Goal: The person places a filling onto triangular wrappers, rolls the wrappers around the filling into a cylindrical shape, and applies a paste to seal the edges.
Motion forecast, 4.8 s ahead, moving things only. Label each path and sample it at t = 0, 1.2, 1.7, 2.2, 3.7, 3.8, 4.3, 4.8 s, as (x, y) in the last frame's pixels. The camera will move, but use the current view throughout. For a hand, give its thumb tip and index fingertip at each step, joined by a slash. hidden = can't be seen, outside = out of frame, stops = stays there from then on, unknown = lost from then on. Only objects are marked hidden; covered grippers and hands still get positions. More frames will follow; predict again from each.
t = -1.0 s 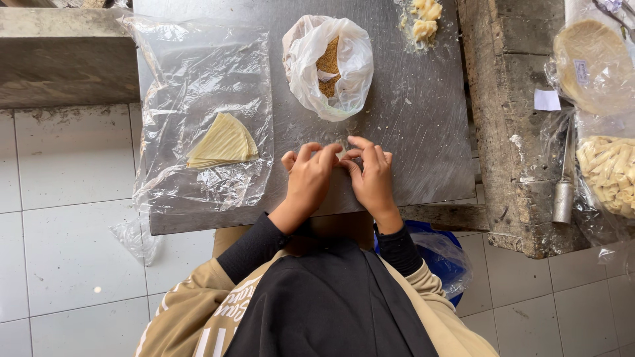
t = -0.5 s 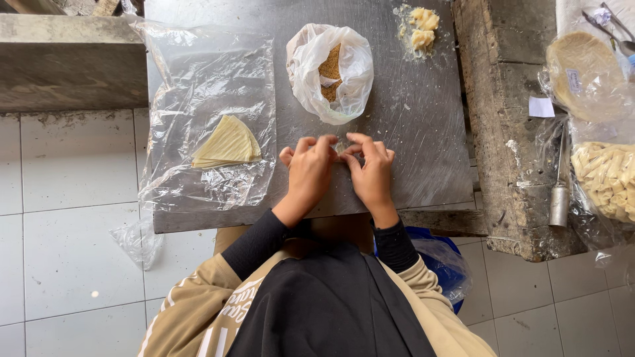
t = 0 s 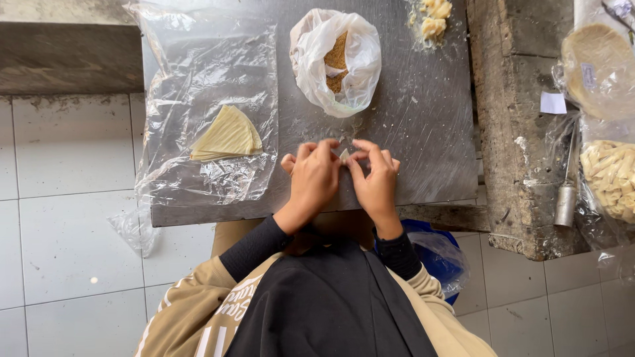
rolled pastry wrapper: (344, 156) (576, 135) hidden hidden hidden hidden hidden hidden
triangular pastry wrapper: hidden hidden hidden (328, 150) (335, 161) stops
left hand: (338, 160)/(336, 144) (253, 133)/(231, 117) (236, 119)/(223, 95) (341, 186)/(348, 157) (322, 179)/(333, 165) stops
right hand: (349, 160)/(355, 142) (579, 149)/(595, 147) outside (442, 54)/(429, 34) (346, 143)/(335, 128) (346, 142)/(336, 127) (363, 120)/(352, 116) (332, 75)/(327, 47)

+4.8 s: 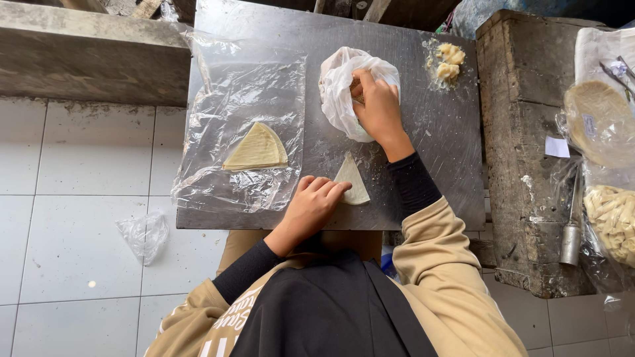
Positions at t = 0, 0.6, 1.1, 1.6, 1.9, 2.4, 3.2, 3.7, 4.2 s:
small white paper scoop: hidden hidden (371, 94) (359, 166) (368, 145) (380, 118) (368, 76) (370, 87) (373, 96)
left hand: (336, 196)/(347, 184) (335, 195)/(348, 183) (337, 195)/(333, 173) (335, 186)/(329, 162) (326, 124)/(307, 93) (312, 96)/(296, 58) (345, 141)/(357, 109) (335, 192)/(333, 165) (334, 194)/(326, 163)
right hand: (354, 103)/(353, 78) (355, 82)/(352, 67) (373, 81)/(380, 64) (363, 153)/(366, 139) (361, 170)/(357, 160) (380, 109)/(396, 82) (385, 66)/(382, 52) (357, 85)/(353, 72) (380, 86)/(389, 70)

